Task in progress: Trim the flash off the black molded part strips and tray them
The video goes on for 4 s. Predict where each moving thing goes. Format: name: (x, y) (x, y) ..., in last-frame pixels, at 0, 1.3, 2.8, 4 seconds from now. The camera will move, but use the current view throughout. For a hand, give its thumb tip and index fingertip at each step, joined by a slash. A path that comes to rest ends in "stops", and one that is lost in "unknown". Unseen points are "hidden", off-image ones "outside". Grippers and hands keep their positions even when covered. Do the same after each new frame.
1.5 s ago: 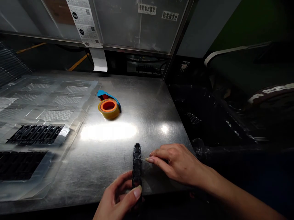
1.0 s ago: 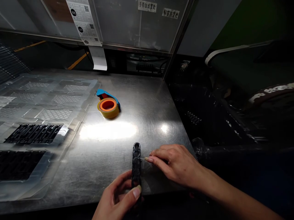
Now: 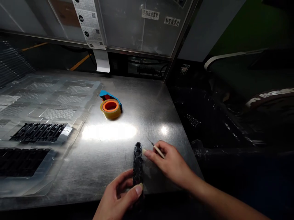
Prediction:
black molded plastic strip: (138, 171) (136, 169) (126, 165) (127, 162)
slim utility knife: (158, 150) (154, 148) (142, 164) (138, 172)
left hand: (142, 182)/(139, 171) (130, 176)/(132, 167) (130, 180)/(129, 176) (129, 177)/(132, 170)
right hand: (144, 153)/(153, 158) (141, 153)/(143, 154) (123, 157)/(134, 164) (137, 172)/(144, 178)

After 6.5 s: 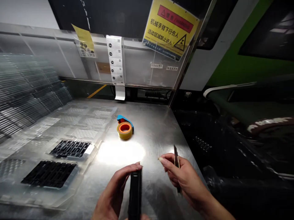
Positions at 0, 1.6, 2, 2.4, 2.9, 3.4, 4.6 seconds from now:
black molded plastic strip: hidden (144, 205) (150, 200) (139, 184) (139, 184) (138, 180) (143, 184)
slim utility knife: (177, 168) (164, 166) (169, 175) (174, 172) (171, 177) (163, 160) (162, 163)
right hand: (158, 162)/(157, 165) (157, 164)/(160, 173) (154, 181)/(161, 188) (160, 163)/(157, 168) (157, 162)/(156, 166) (160, 156)/(160, 163) (162, 160)/(166, 174)

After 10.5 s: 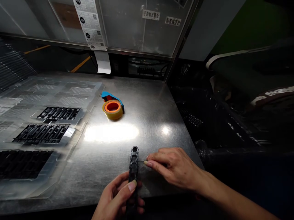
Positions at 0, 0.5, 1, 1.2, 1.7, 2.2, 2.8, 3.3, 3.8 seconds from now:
slim utility knife: (149, 163) (148, 163) (148, 162) (147, 163) (148, 163) (160, 159) (151, 147) (150, 162) (149, 162)
right hand: (148, 163)/(147, 165) (147, 163)/(145, 165) (147, 163)/(146, 165) (147, 162)/(147, 164) (148, 162)/(150, 166) (152, 160)/(151, 154) (144, 145)/(144, 152) (148, 161)/(148, 169) (149, 162)/(150, 169)

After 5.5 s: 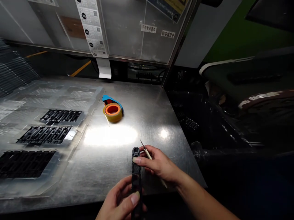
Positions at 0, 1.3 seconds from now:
left hand: (137, 187)/(138, 176) (139, 179)/(138, 176)
right hand: (134, 159)/(136, 154) (147, 163)/(146, 163)

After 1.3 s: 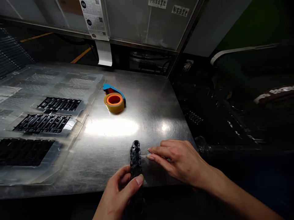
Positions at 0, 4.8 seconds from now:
slim utility knife: (152, 156) (162, 173)
right hand: (151, 156)/(149, 156) (156, 177)/(156, 188)

